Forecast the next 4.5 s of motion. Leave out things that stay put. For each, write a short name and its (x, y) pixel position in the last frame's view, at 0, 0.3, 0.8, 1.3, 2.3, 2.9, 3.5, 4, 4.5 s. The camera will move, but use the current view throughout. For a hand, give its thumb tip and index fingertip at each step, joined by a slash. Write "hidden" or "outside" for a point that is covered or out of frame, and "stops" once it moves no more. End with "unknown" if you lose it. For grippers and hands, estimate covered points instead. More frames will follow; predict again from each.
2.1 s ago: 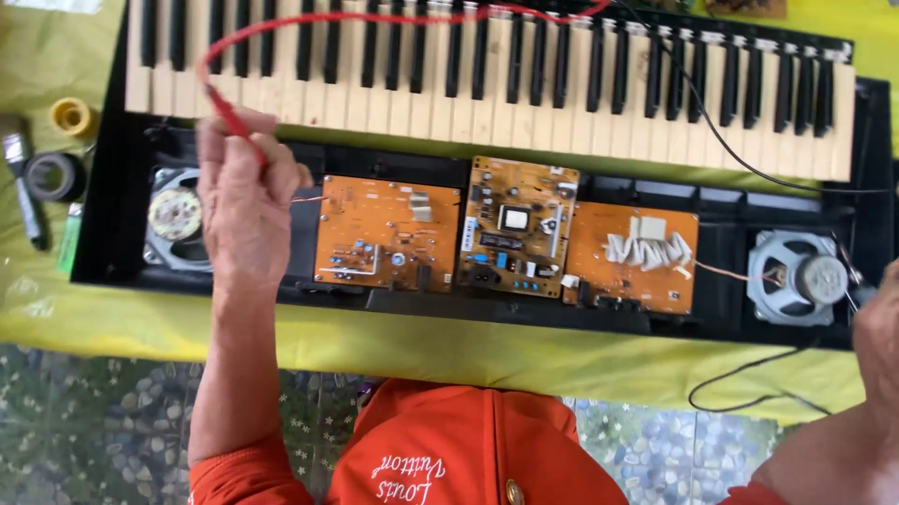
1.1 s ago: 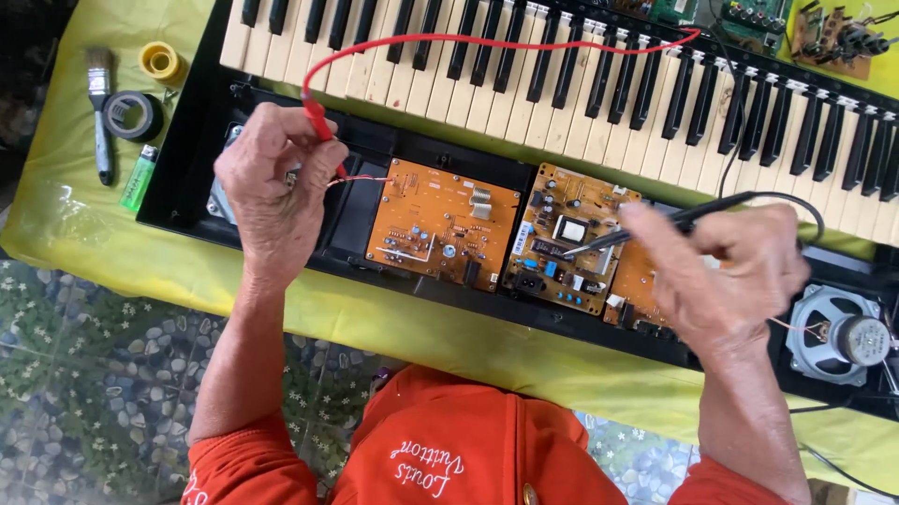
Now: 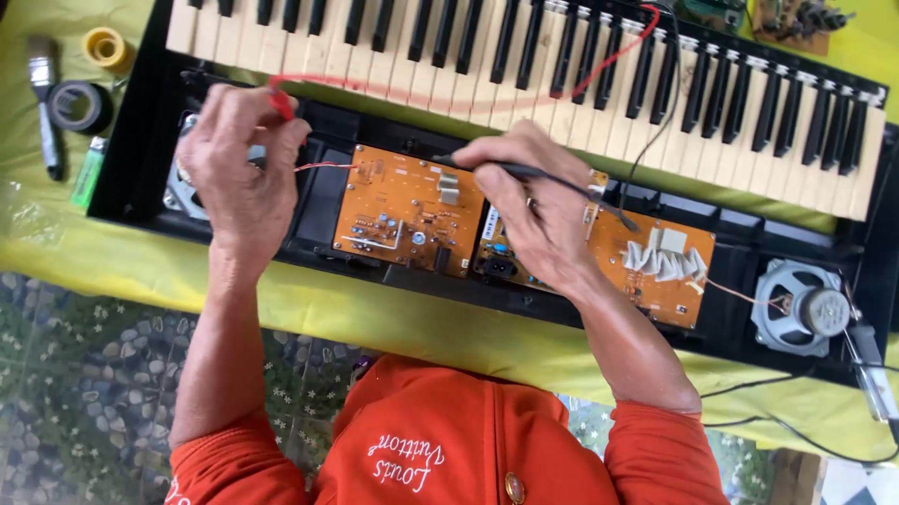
red multimeter probe with lead: (282, 109) (283, 127) (219, 129) (229, 133) (227, 126) stops
black multimeter probe with lead: (494, 166) (394, 178) (378, 168) stops
left hand: (297, 103)/(289, 105) (300, 130)/(289, 126) (234, 133)/(227, 134) (246, 138)/(238, 134) (241, 136)/(233, 126) (240, 131)/(231, 121) (240, 131)/(232, 122) (244, 138)/(241, 129) (243, 134)/(240, 129)
right hand: (487, 159)/(463, 156) (383, 177)/(374, 174) (385, 174)/(369, 162) (386, 177)/(366, 162) (387, 173)/(366, 159) (385, 175)/(367, 160) (386, 177)/(367, 162) (387, 172)/(369, 159) (380, 178)/(364, 164)

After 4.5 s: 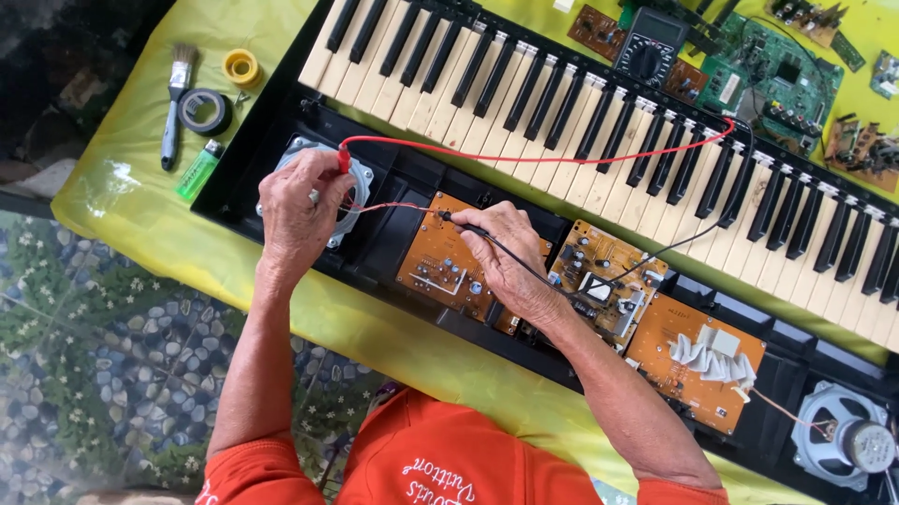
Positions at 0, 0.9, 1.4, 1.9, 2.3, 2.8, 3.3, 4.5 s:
red multimeter probe with lead: (343, 161) (339, 162) (341, 169) (343, 173) (341, 175) (358, 168) (751, 230) (841, 392)
black multimeter probe with lead: (464, 224) (465, 226) (465, 227) (464, 229) (463, 229) (495, 234) (860, 373) outside
left hand: (352, 171)/(351, 166) (348, 168)/(347, 160) (347, 176)/(347, 168) (349, 180)/(347, 177) (348, 180)/(345, 176) (364, 176)/(364, 176) (769, 257)/(769, 243) (830, 408)/(828, 395)
right hand: (463, 232)/(452, 217) (464, 232)/(451, 217) (464, 235)/(452, 219) (464, 237)/(451, 221) (462, 238)/(450, 221) (487, 237)/(474, 223) (848, 351)/(821, 355) outside

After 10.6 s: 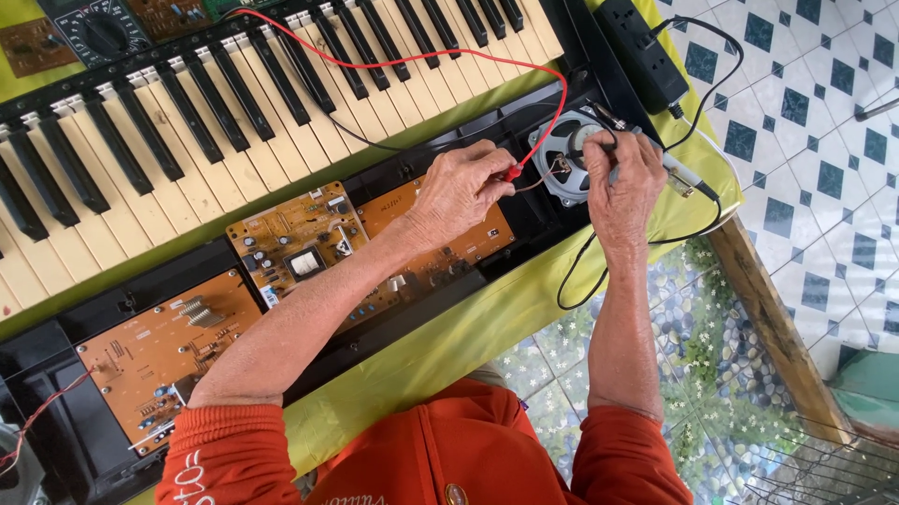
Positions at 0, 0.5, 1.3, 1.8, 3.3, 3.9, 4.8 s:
right hand: (592, 140)/(591, 145) (595, 142)/(596, 150) (571, 136)/(584, 142) (566, 143)/(580, 138) (577, 141)/(587, 139) (608, 148)/(605, 150) (601, 148)/(598, 149)

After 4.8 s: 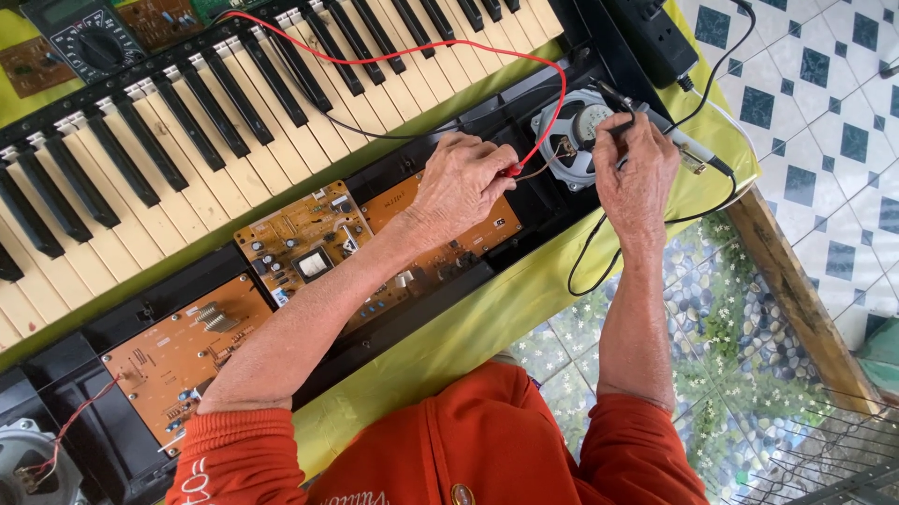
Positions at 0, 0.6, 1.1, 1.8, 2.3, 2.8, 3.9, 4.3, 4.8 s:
black multimeter probe with lead: (614, 130) (614, 134) (606, 131) (598, 132) (584, 140) (595, 142) (609, 116) (604, 115) (609, 131)
right hand: (605, 130)/(602, 131) (605, 131)/(601, 133) (599, 127)/(596, 129) (585, 131)/(588, 130) (568, 134)/(577, 136) (582, 137)/(578, 138) (595, 112)/(588, 113) (594, 113)/(588, 113) (588, 130)/(585, 129)

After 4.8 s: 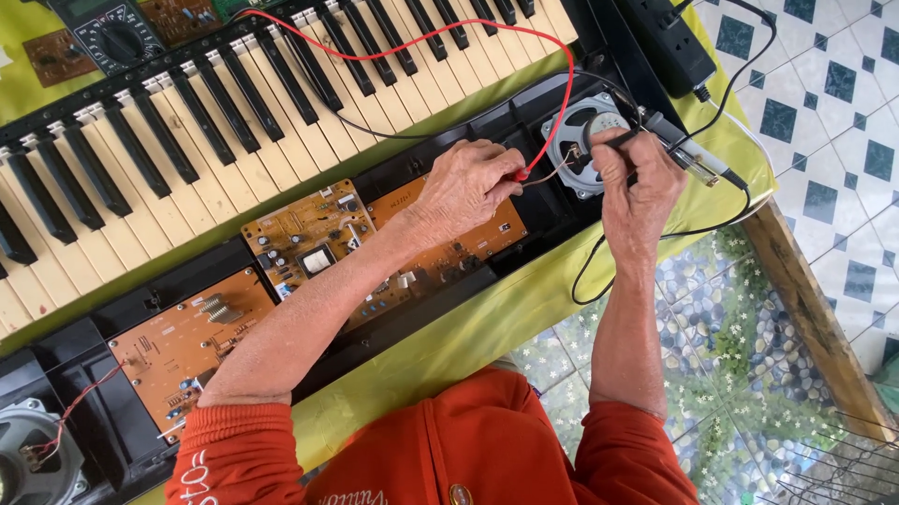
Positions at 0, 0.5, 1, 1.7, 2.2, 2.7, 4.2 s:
red multimeter probe with lead: (518, 174) (516, 173) (512, 172) (511, 202) (513, 210) (515, 214) (499, 194)
black multimeter probe with lead: (618, 140) (558, 173) (536, 186) (543, 204) (541, 201) (546, 203) (536, 194)
left hand: (519, 183)/(519, 175) (515, 181)/(516, 174) (512, 179)/(514, 172) (517, 208)/(506, 206) (524, 218)/(511, 211) (529, 223)/(514, 218) (510, 198)/(499, 202)
right hand: (596, 138)/(593, 137) (537, 177)/(534, 170) (523, 184)/(520, 175) (529, 206)/(526, 202) (528, 205)/(532, 203) (539, 205)/(540, 201) (520, 194)/(513, 189)

